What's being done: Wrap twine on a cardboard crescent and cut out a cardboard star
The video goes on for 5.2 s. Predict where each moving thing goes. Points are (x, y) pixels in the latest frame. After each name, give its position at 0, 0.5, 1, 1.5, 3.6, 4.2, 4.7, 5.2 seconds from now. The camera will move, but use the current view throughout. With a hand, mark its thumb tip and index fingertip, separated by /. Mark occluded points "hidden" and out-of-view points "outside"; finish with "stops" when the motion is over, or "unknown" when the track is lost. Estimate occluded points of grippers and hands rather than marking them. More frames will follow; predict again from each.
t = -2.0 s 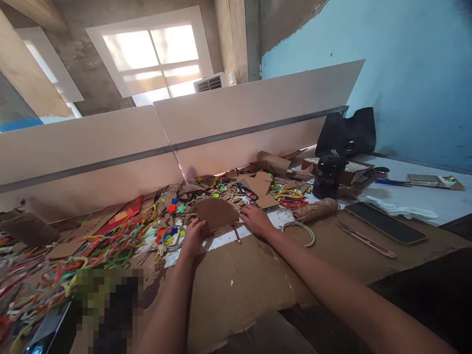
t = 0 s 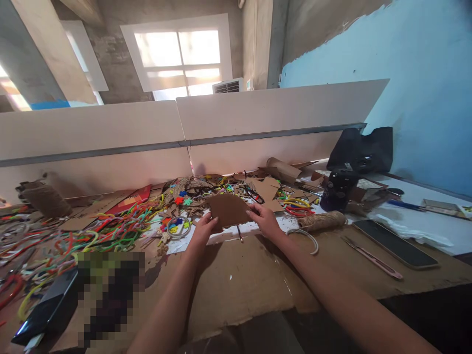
fan-shaped cardboard piece: (228, 209) (229, 203) (244, 220) (229, 225) (217, 212) (228, 213) (244, 227) (231, 235)
red and yellow scissors: (295, 206) (295, 206) (295, 206) (295, 206) (312, 198) (310, 214) (308, 236) (308, 246)
right hand: (247, 212)/(245, 212) (247, 206)/(246, 207) (265, 209)/(263, 211) (266, 211)/(258, 212) (315, 195)/(304, 186) unknown

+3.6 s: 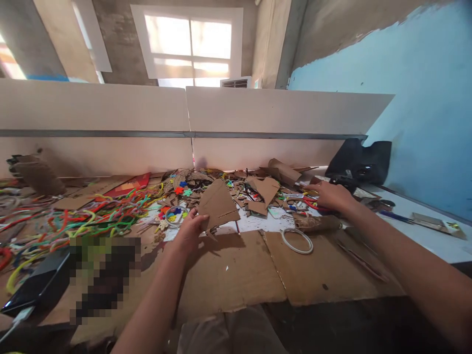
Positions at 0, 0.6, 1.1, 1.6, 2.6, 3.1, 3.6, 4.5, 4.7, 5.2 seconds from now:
fan-shaped cardboard piece: (218, 205) (229, 206) (244, 221) (231, 227) (243, 266) stops
red and yellow scissors: (310, 201) (308, 215) (306, 235) (303, 245) (315, 249) (315, 246) (316, 243) (318, 238) stops
left hand: (210, 218)/(206, 209) (220, 221)/(215, 208) (229, 224)/(224, 214) (219, 226)/(217, 215) (242, 231)/(245, 229) (218, 216)/(220, 220) (197, 204)/(198, 204) (190, 200)/(188, 202) (190, 203)/(186, 205) (194, 208)/(193, 205)

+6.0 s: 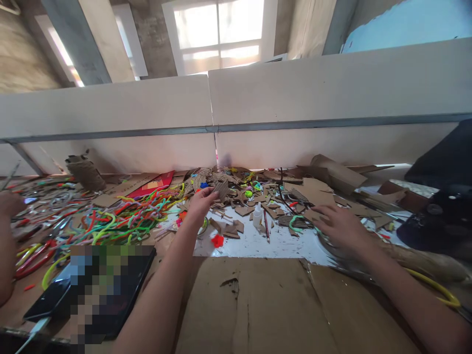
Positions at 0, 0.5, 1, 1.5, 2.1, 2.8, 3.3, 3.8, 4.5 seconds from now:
fan-shaped cardboard piece: (277, 313) (277, 313) (277, 313) (277, 313) (279, 336) (285, 323) (282, 315) stops
twine star: (221, 191) (273, 204) (283, 219) (290, 234) (283, 323) (296, 320) (295, 319) (298, 322) (300, 334)
left hand: (222, 190)/(221, 191) (265, 207)/(274, 208) (269, 214)/(271, 210) (281, 242)/(279, 245) (259, 307)/(258, 285) (248, 283)/(247, 272) (285, 337)/(270, 290) (300, 333)/(271, 285) (307, 340)/(279, 291)
right hand: (314, 217)/(310, 211) (303, 205)/(289, 209) (294, 225)/(296, 231) (301, 236)/(304, 239) (296, 310)/(304, 326) (313, 321)/(322, 326) (322, 329)/(337, 341) (330, 334)/(327, 293) (322, 344)/(303, 303)

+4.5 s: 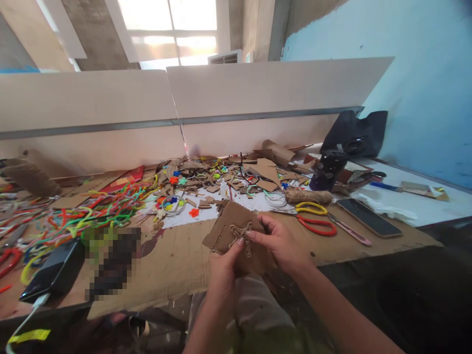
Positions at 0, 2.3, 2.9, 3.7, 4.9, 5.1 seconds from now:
red and yellow scissors: (307, 216) (290, 261) (291, 266) (289, 268) stops
left hand: (244, 237)/(234, 226) (235, 230)/(230, 221) (236, 234)/(229, 223) (235, 235)/(227, 222) (242, 238)/(235, 225) (245, 239)/(238, 226)
right hand: (248, 231)/(244, 223) (289, 279)/(271, 256) (282, 280)/(267, 262) (277, 283)/(261, 263) (277, 284)/(263, 261) (279, 278)/(265, 258)

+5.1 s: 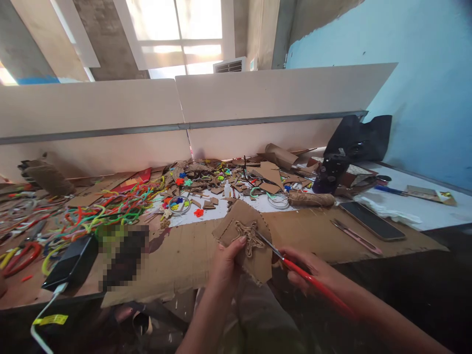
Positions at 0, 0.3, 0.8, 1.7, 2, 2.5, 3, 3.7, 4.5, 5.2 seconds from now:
fan-shaped cardboard piece: (244, 238) (246, 242) (246, 243) (240, 246) (242, 250) (242, 250) (240, 249) (239, 251) (242, 255) (242, 254)
red and yellow scissors: (291, 265) (293, 269) (290, 271) (308, 270) (307, 269) (303, 275) (298, 277) (296, 283) (293, 286) (294, 287)
twine star: (249, 237) (252, 240) (252, 243) (243, 245) (245, 251) (244, 255) (241, 256) (240, 258) (243, 262) (243, 260)
left hand: (247, 236)/(241, 224) (250, 239)/(246, 233) (249, 242)/(246, 232) (237, 244)/(239, 235) (240, 249)/(244, 239) (238, 253)/(244, 238) (235, 252)/(241, 240) (236, 253)/(240, 241) (238, 259)/(244, 247) (237, 256)/(242, 243)
right hand: (280, 273)/(266, 256) (280, 277)/(266, 254) (276, 278)/(263, 261) (310, 289)/(284, 262) (304, 287)/(280, 262) (303, 299)/(282, 281) (299, 300)/(286, 294) (297, 307)/(283, 292) (292, 310)/(286, 298) (291, 313)/(279, 288)

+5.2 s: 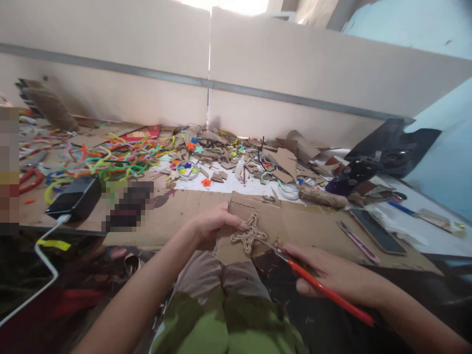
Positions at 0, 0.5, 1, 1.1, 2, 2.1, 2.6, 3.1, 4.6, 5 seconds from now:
fan-shaped cardboard piece: (249, 229) (233, 207) (238, 208) (237, 209) (217, 201) (218, 204) (227, 209) (236, 211) (263, 227) (262, 222)
red and yellow scissors: (301, 270) (288, 219) (301, 222) (301, 222) (301, 222) (301, 222) (294, 218) (341, 206) (392, 217) (392, 212)
twine star: (249, 235) (240, 208) (248, 212) (248, 211) (224, 201) (225, 203) (234, 210) (244, 216) (269, 234) (270, 230)
left hand: (245, 230)/(250, 219) (235, 207)/(234, 199) (246, 210)/(240, 193) (246, 210)/(240, 191) (220, 200)/(213, 192) (222, 202)/(216, 195) (232, 209)/(224, 199) (242, 213)/(240, 200) (260, 225)/(260, 210) (273, 227)/(262, 212)
right hand: (292, 291)/(277, 267) (291, 223)/(287, 208) (255, 213)/(255, 220) (257, 212)/(259, 221) (334, 207)/(336, 203) (338, 211)/(342, 200) (296, 228)/(286, 211) (309, 211)/(301, 199) (281, 223)/(285, 198) (279, 219)/(286, 195)

